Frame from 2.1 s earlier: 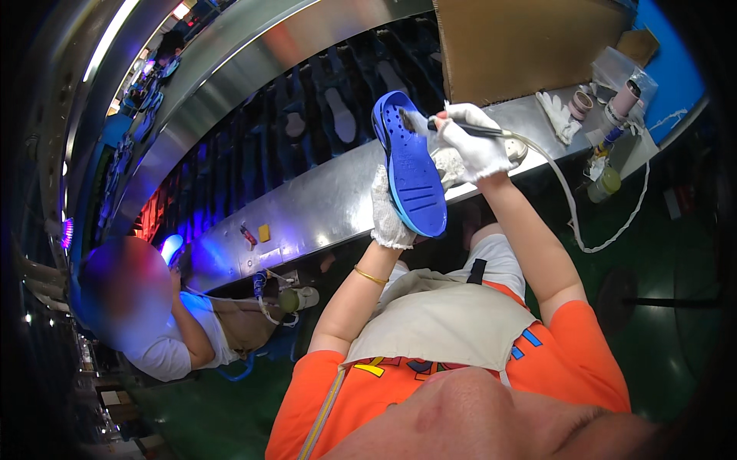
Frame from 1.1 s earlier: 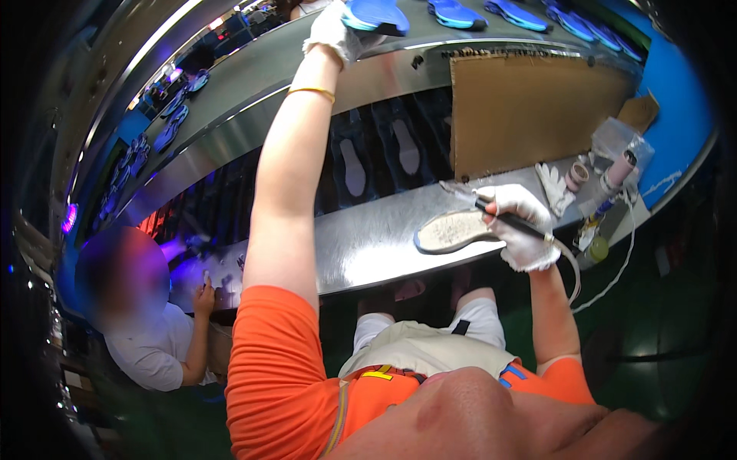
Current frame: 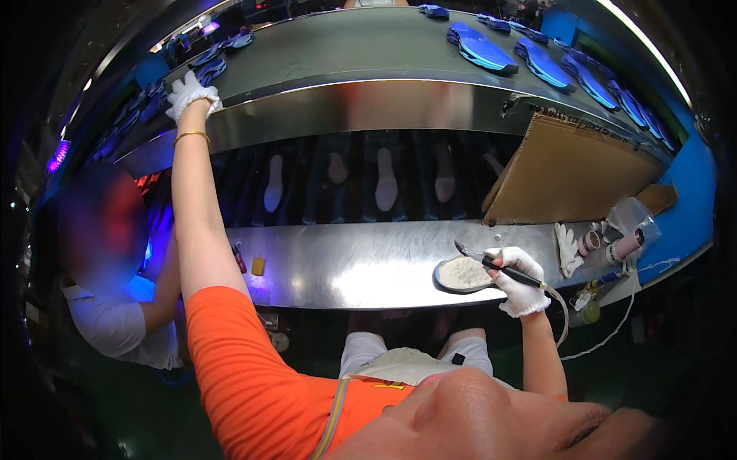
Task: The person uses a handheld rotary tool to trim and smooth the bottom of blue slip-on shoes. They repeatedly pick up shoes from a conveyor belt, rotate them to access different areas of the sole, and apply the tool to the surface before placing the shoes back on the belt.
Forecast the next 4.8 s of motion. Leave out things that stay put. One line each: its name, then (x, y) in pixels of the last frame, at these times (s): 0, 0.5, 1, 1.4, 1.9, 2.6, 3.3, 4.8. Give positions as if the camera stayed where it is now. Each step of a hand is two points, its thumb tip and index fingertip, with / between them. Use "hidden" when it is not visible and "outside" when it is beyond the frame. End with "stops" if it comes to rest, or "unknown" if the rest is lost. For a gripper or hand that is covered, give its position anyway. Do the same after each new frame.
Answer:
blue shoe sole: (208, 74) (229, 70) (303, 59) (384, 229) (445, 319) (430, 318) (442, 302) (449, 262)
black-handled brush tool with hose: (504, 269) (486, 275) (502, 303) (519, 298) (486, 292) (465, 321) (488, 325) (480, 306)
left hand: (210, 90)/(188, 72) (232, 85)/(208, 86) (307, 54)/(279, 46) (383, 208)/(408, 209) (409, 281)/(447, 272) (397, 274)/(438, 275) (408, 286)/(454, 290) (438, 236)/(460, 244)
right hand: (490, 274)/(497, 264) (473, 282)/(480, 272) (491, 310)/(495, 300) (508, 301)/(515, 287) (469, 295)/(476, 283) (455, 326)/(461, 318) (476, 325)/(478, 322) (466, 316)/(463, 308)

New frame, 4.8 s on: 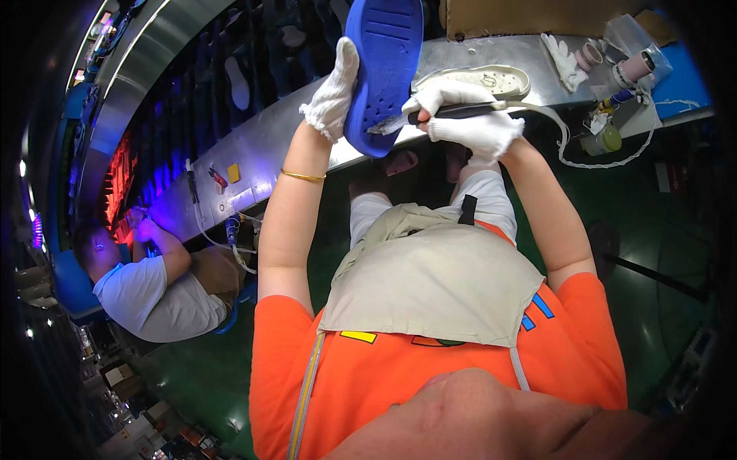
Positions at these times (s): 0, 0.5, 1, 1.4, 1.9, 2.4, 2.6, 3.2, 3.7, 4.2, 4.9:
blue shoe sole: (382, 71) (377, 80) (324, 45) (390, 119) (393, 116) (377, 103) (386, 84) (360, 57) (366, 50) (399, 53) (418, 104)
black-handled brush tool with hose: (444, 114) (443, 114) (459, 92) (463, 88) (440, 121) (449, 120) (459, 104) (444, 128) (444, 131) (438, 131) (472, 114)
left hand: (340, 44)/(398, 52) (365, 38)/(393, 62) (259, 48)/(317, 29) (362, 100)/(403, 91) (344, 90)/(390, 76) (317, 88)/(376, 66) (332, 98)/(389, 73) (315, 77)/(374, 48) (317, 58)/(368, 38) (346, 43)/(395, 44) (406, 65)/(423, 87)
right hand: (430, 130)/(423, 121) (431, 133)/(429, 126) (447, 109)/(445, 92) (440, 88)/(443, 76) (427, 126)/(423, 111) (428, 124)/(425, 114) (442, 109)/(440, 100) (426, 137)/(425, 125) (428, 142)/(425, 135) (430, 143)/(430, 134) (461, 135)/(449, 125)

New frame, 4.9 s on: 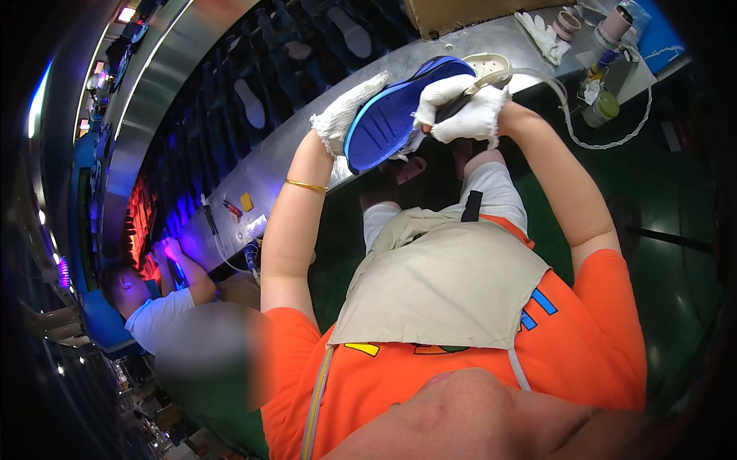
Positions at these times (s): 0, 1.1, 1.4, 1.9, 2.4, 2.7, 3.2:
blue shoe sole: (401, 110) (370, 92) (377, 97) (379, 94) (334, 65) outside outside
black-handled brush tool with hose: (447, 112) (411, 114) (425, 72) (417, 67) (461, 86) (506, 57) (462, 61)
left hand: (378, 77)/(400, 94) (347, 107)/(369, 85) (338, 107)/(373, 81) (329, 94)/(375, 72) (281, 63)/(339, 46) unknown
right hand: (440, 134)/(426, 127) (392, 118)/(391, 114) (403, 78)/(399, 66) (398, 78)/(397, 67) (449, 97)/(448, 88) (485, 64)/(487, 51) (445, 74)/(448, 58)

